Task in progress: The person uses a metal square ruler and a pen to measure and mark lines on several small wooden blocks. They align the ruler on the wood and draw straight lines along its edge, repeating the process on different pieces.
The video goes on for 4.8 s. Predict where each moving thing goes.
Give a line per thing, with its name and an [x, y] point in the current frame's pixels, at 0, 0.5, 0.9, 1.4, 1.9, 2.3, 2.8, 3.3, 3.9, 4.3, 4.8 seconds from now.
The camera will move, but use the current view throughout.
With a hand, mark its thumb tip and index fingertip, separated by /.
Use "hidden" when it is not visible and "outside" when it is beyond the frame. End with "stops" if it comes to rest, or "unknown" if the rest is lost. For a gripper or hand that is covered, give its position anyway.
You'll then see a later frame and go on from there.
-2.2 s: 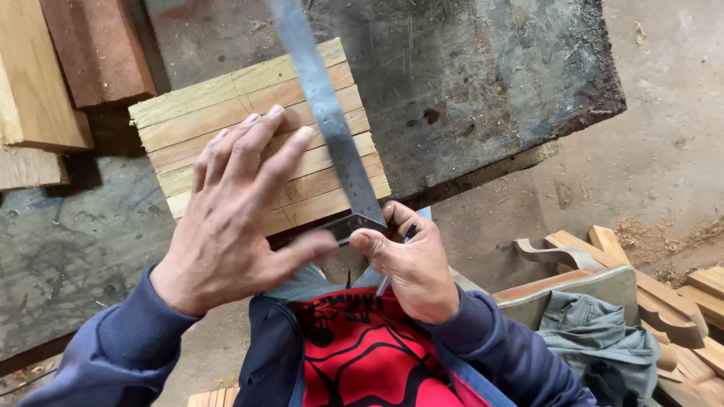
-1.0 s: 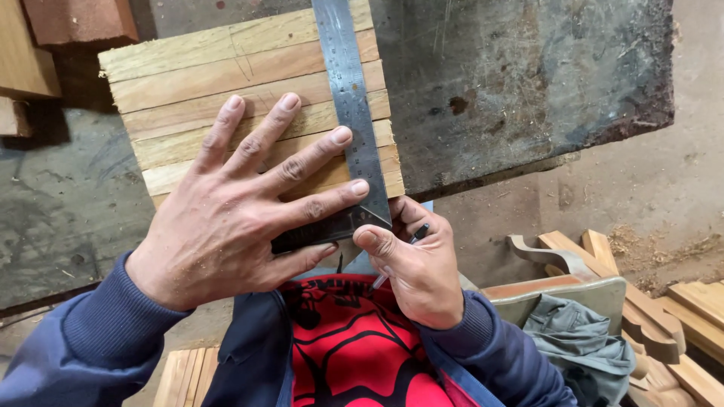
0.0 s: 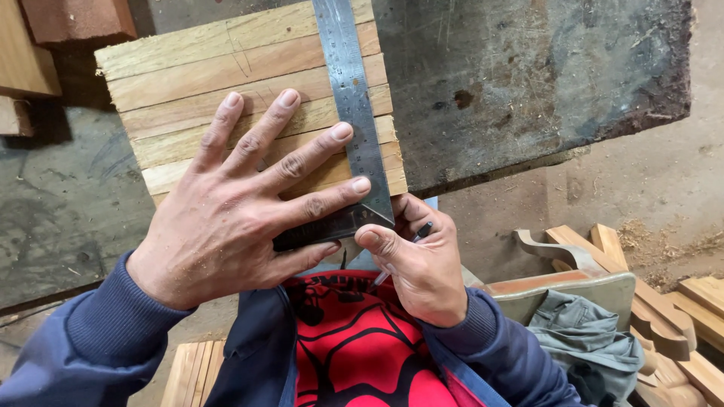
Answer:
clear ballpoint pen with black ends: [402, 254] [402, 255] [401, 255] [403, 256] [446, 272] [648, 202] [573, 102] [410, 15] [426, 66] [435, 137] [452, 223]
right hand: [363, 234]/[373, 224] [363, 233]/[369, 218] [362, 233]/[372, 222] [363, 233]/[373, 223] [390, 240]/[377, 220] outside [602, 52]/[540, 72] [381, 9]/[391, 6] [389, 60]/[396, 58] [399, 132]/[409, 123] [413, 216]/[422, 204]

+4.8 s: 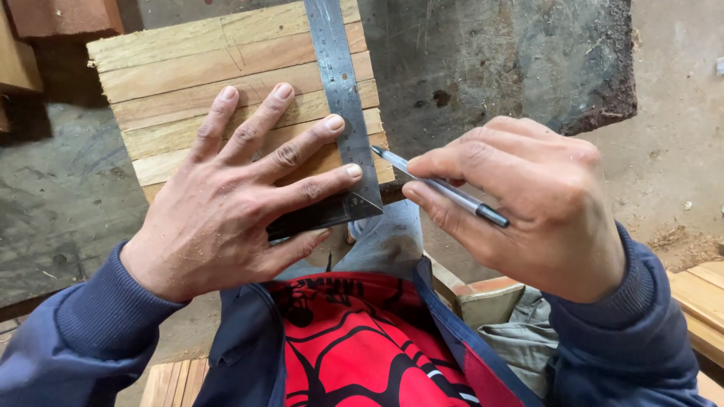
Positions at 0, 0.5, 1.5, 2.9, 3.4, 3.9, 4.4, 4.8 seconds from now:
metal try square with black handle: [345, 104] [345, 108] [350, 118] [164, 144] [169, 143] [173, 143] [174, 147] [176, 148]
clear ballpoint pen with black ends: [440, 187] [490, 196] [409, 278] [323, 231] [331, 226] [329, 218] stops
left hand: [333, 235]/[360, 170] [324, 234]/[357, 174] [320, 246]/[337, 234] [238, 226]/[243, 203] [229, 224]/[243, 204] [223, 222]/[235, 200] [212, 226]/[226, 199] [218, 225]/[228, 200]
right hand: [405, 181]/[412, 170] [446, 189]/[452, 177] [374, 241]/[390, 294] [273, 237]/[266, 202] [284, 234]/[279, 196] [286, 233]/[283, 195] stops

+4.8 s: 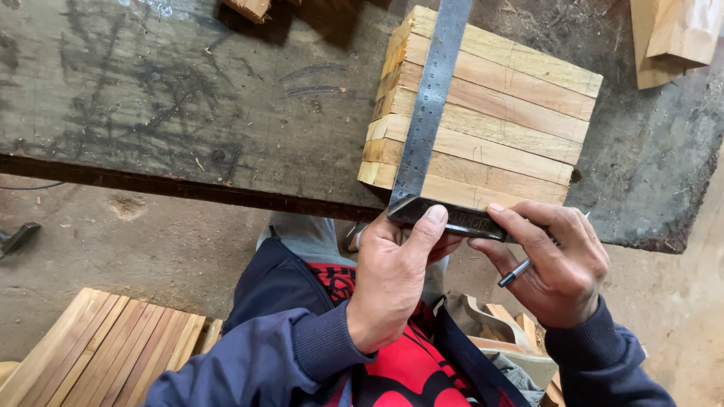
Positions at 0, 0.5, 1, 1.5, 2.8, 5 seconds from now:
left hand: [442, 211]/[451, 193] [441, 211]/[451, 193] [442, 211]/[451, 193] [441, 212]/[453, 194] [443, 210]/[452, 197] [445, 209]/[453, 210]

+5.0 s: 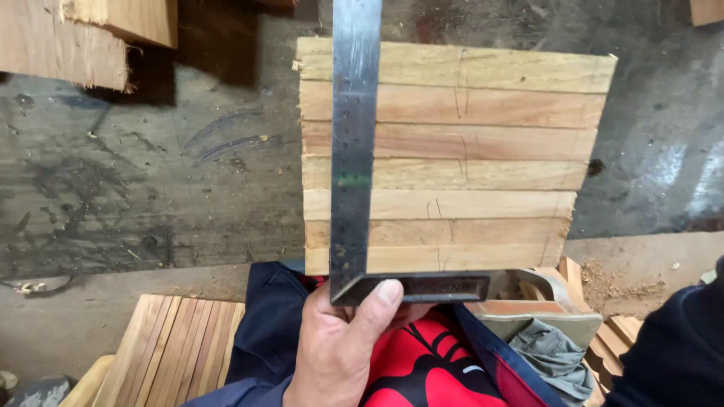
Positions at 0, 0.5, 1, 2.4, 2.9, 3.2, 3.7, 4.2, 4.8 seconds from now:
metal try square with black handle: [352, 175] [350, 176] [356, 168] [362, 179] [367, 168] [369, 164] [369, 164] [351, 174] [329, 188]
clear ballpoint pen with black ends: hidden hidden [552, 174] [257, 94] outside outside outside [488, 200] [455, 337]
left hand: [397, 287]/[414, 276] [391, 290]/[405, 267] [384, 284]/[390, 292] [392, 284]/[407, 265] [393, 284]/[408, 260] [395, 282]/[407, 259] [395, 281]/[408, 259] [382, 289]/[398, 271] [380, 289]/[386, 292]

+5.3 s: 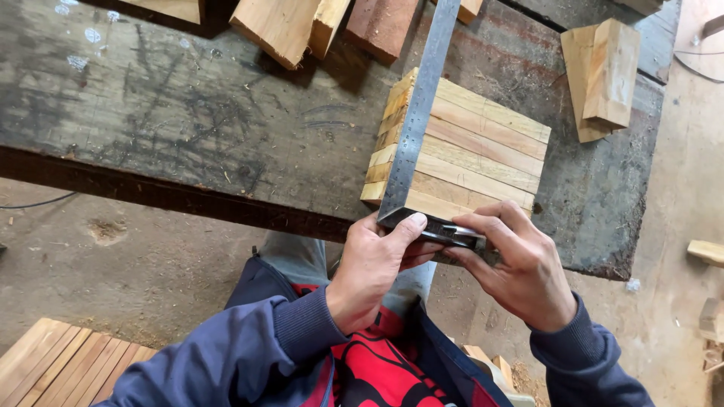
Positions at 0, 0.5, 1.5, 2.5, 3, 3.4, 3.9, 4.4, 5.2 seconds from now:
metal try square with black handle: [412, 140] [409, 138] [403, 157] [404, 152] [403, 148] [403, 147] [505, 176] [611, 216] [522, 218]
clear ballpoint pen with black ends: [477, 235] [478, 233] [411, 130] [413, 94] [436, 23] outside [556, 298] [598, 344] [583, 303]
left hand: [420, 218]/[425, 221] [417, 217]/[425, 218] [417, 217]/[419, 217] [415, 219]/[423, 213] [414, 222]/[417, 224] [415, 221]/[416, 226] [495, 272]/[498, 261] [364, 208]/[378, 194] [360, 168]/[394, 162]
right hand: [452, 251]/[456, 219] [446, 256]/[453, 219] [397, 133]/[399, 121] [397, 94]/[401, 83] [422, 16]/[425, 5] outside [502, 311]/[525, 251] [603, 313]/[589, 281] [586, 274]/[563, 264]

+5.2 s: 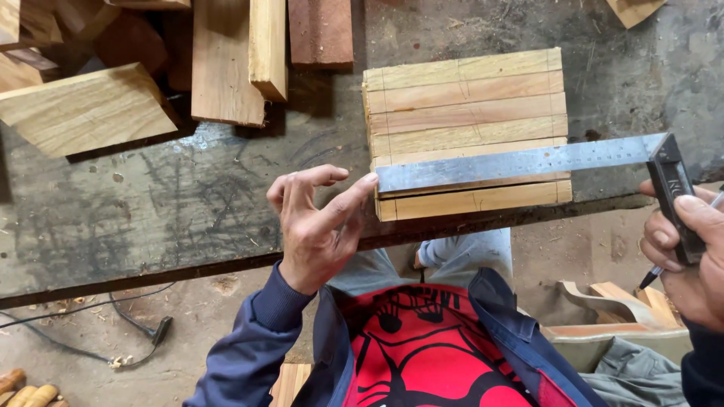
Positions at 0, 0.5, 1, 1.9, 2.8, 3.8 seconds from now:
metal try square with black handle: [571, 157] [572, 157] outside [694, 176] outside [622, 77]
clear ballpoint pen with black ends: [686, 235] [686, 235] outside [692, 260] outside [683, 176]
left hand: [350, 196]/[374, 182] [357, 198]/[372, 177] [362, 193]/[366, 169] [556, 226]/[564, 191] [547, 314]/[530, 282] [375, 252]/[327, 225]
right hand: [679, 199]/[645, 193] [680, 200]/[646, 194] outside [696, 243]/[686, 240] [709, 199]/[701, 193] [657, 143]/[666, 126]

